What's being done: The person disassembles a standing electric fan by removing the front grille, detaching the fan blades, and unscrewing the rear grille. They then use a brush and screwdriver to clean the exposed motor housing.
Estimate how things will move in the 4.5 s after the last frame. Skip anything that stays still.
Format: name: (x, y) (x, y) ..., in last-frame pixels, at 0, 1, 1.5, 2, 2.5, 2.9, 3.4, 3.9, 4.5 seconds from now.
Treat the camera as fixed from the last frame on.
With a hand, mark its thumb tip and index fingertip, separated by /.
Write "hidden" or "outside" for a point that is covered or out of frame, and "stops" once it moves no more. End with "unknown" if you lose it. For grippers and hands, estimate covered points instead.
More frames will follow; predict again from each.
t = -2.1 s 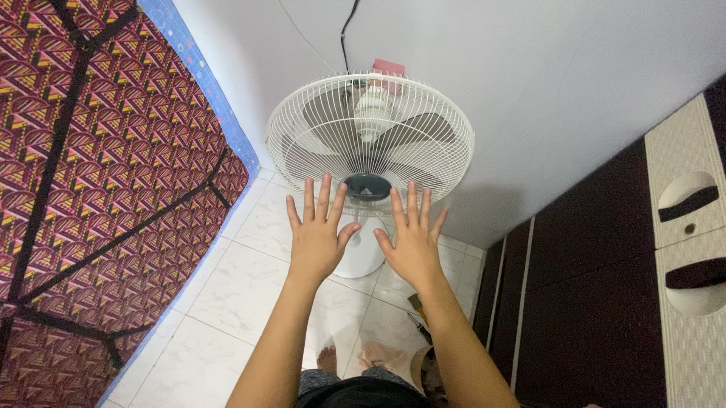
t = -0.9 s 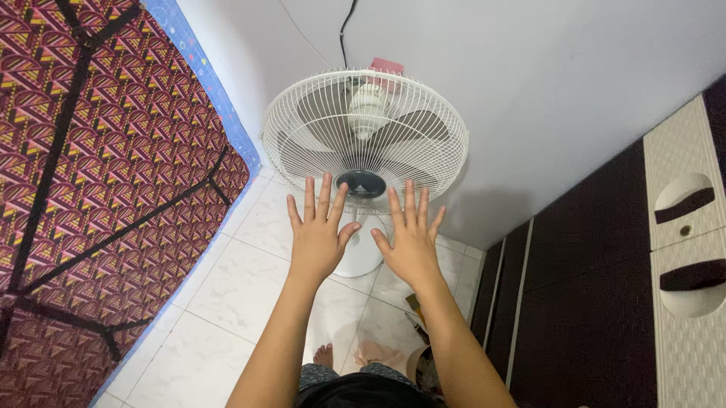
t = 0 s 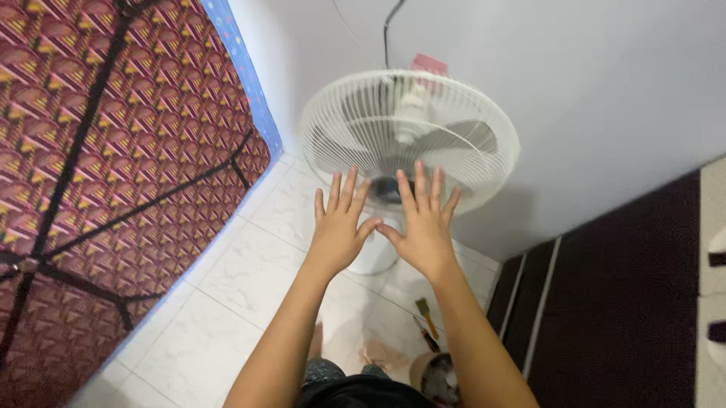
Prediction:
white wire front fan grille: (391, 184) (421, 167) (424, 171) (426, 172) (420, 167) (401, 162) (402, 173) stops
white pedestal fan with rear grille: (410, 122) (402, 110) (403, 112) (406, 111) (413, 106) (414, 103) (423, 115) stops
left hand: (380, 223)/(366, 181) (319, 132)/(311, 138) (323, 136)/(313, 147) (324, 135)/(312, 147) (353, 137)/(337, 90) (425, 155)/(419, 86) (435, 162)/(421, 83) (439, 163)/(420, 85) (442, 163)/(423, 87)
right hand: (376, 228)/(400, 171) (361, 180)/(392, 127) (364, 177)/(397, 127) (366, 175)/(400, 125) (369, 165)/(387, 126) (434, 166)/(463, 139) (488, 156)/(491, 159) (492, 151)/(491, 157) (490, 156)/(492, 163)

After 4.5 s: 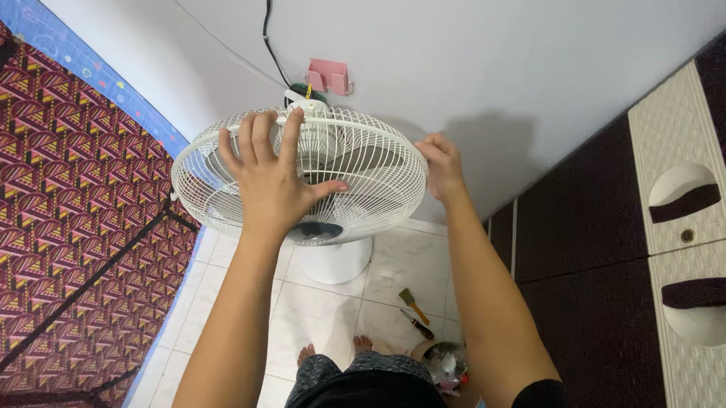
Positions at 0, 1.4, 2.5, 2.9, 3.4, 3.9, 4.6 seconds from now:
white wire front fan grille: (314, 216) (312, 216) (328, 224) (330, 225) (320, 221) (282, 234) (323, 230)
white pedestal fan with rear grille: (313, 145) (317, 145) (329, 138) (329, 140) (303, 143) (230, 170) (263, 152)
left hand: (355, 190)/(297, 112) (349, 189)/(294, 115) (374, 192)/(310, 119) (375, 193)/(310, 121) (356, 191)/(294, 119) (237, 259)/(237, 256) (281, 244)/(289, 234)
right hand: (420, 144)/(424, 151) (442, 151)/(432, 157) (401, 201)/(389, 211) (397, 206)/(387, 214) (426, 210)/(462, 194) (286, 195)/(321, 106) (282, 216)/(317, 127)

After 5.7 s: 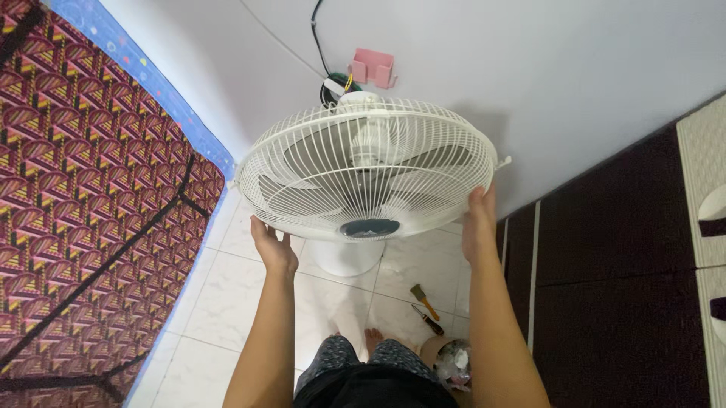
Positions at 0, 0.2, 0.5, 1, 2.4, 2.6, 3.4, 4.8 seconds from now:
white wire front fan grille: (370, 218) (370, 218) (367, 220) (373, 222) (430, 308) (419, 317) (350, 316) (294, 306)
white pedestal fan with rear grille: (365, 142) (368, 140) (366, 139) (343, 236) stops
left hand: (253, 219)/(258, 210) (251, 219)/(255, 212) (249, 220)/(253, 212) (248, 216)/(254, 206) (338, 320)/(343, 300) (335, 350)/(324, 311) (292, 354)/(299, 352) (289, 358)/(274, 351)
right hand: (479, 186)/(487, 173) (481, 186)/(487, 173) (477, 190)/(489, 175) (478, 193)/(498, 180) (537, 287)/(519, 275) (533, 328)/(508, 319) (400, 357)/(400, 344) (344, 333)/(346, 321)

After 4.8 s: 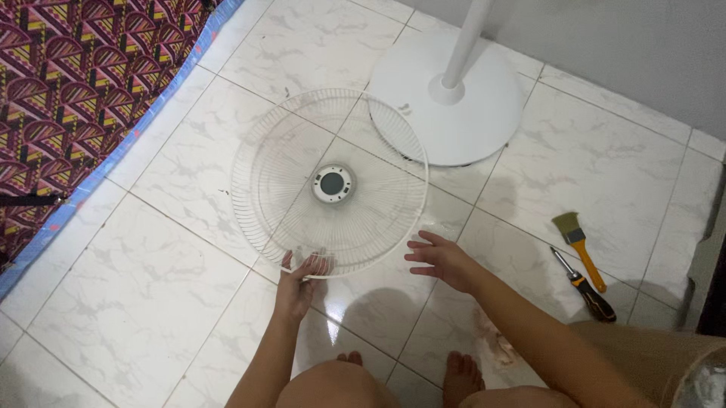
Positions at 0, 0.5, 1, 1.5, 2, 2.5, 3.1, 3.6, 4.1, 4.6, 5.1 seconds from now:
white wire front fan grille: (332, 184) (327, 184) (317, 182) (313, 164) stops
left hand: (309, 267)/(291, 250) (308, 263)/(287, 249) (302, 257)/(298, 250) (342, 199)/(317, 172) outside unknown
right hand: (415, 251)/(422, 234) (412, 245)/(413, 227) (413, 238)/(411, 223) (427, 198)/(419, 189) (501, 9)/outside unknown

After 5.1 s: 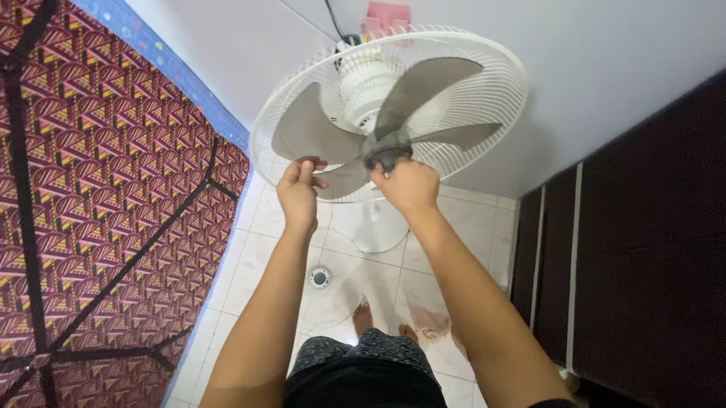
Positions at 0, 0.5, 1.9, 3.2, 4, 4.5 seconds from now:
translucent gray fan blade assembly: (386, 147) (389, 152) (392, 152) (400, 151) stops
dark gray blade locking cap: (388, 161) (391, 164) (394, 162) (403, 160) stops
left hand: (309, 162)/(318, 160) (312, 158)/(323, 159) (316, 161)/(326, 161) (325, 159)/(333, 163) stops
right hand: (377, 168)/(398, 177) (378, 172)/(402, 177) (383, 171)/(403, 172) (386, 183)/(416, 161) (389, 187)/(421, 160) (392, 186)/(427, 161)

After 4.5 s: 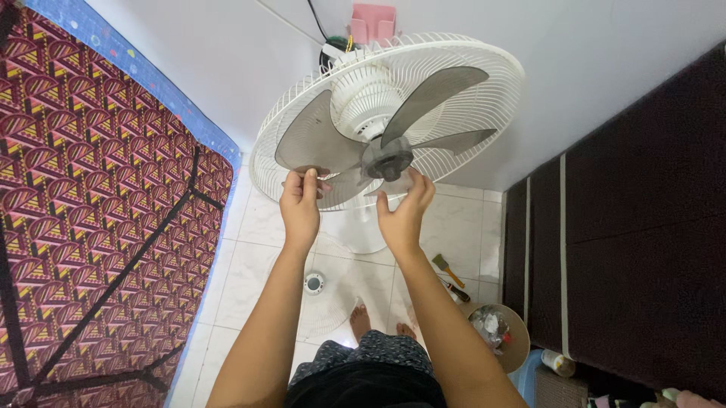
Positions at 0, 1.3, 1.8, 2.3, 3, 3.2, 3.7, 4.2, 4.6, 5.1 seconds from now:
translucent gray fan blade assembly: (387, 156) (386, 155) (387, 155) (385, 158) (370, 168) (369, 168) (371, 169) (373, 172) (373, 173) (379, 180)
dark gray blade locking cap: (391, 170) (391, 170) (392, 177) (425, 193) hidden hidden hidden hidden hidden hidden
left hand: (312, 172)/(319, 172) (313, 170)/(320, 171) (314, 172)/(321, 170) (363, 191)/(337, 170) (372, 188)/(337, 167) (372, 186)/(339, 166) (372, 187)/(340, 176) (372, 188)/(344, 180) (373, 187)/(343, 182) (378, 192)/(349, 185)
right hand: (380, 193)/(412, 166) (379, 174)/(401, 166) (404, 170)/(396, 179) (439, 186)/(422, 180) (382, 187)/(407, 144) (380, 183)/(403, 148) (380, 183)/(403, 152) (383, 181)/(403, 158) (385, 185)/(403, 158) (390, 191)/(407, 165)

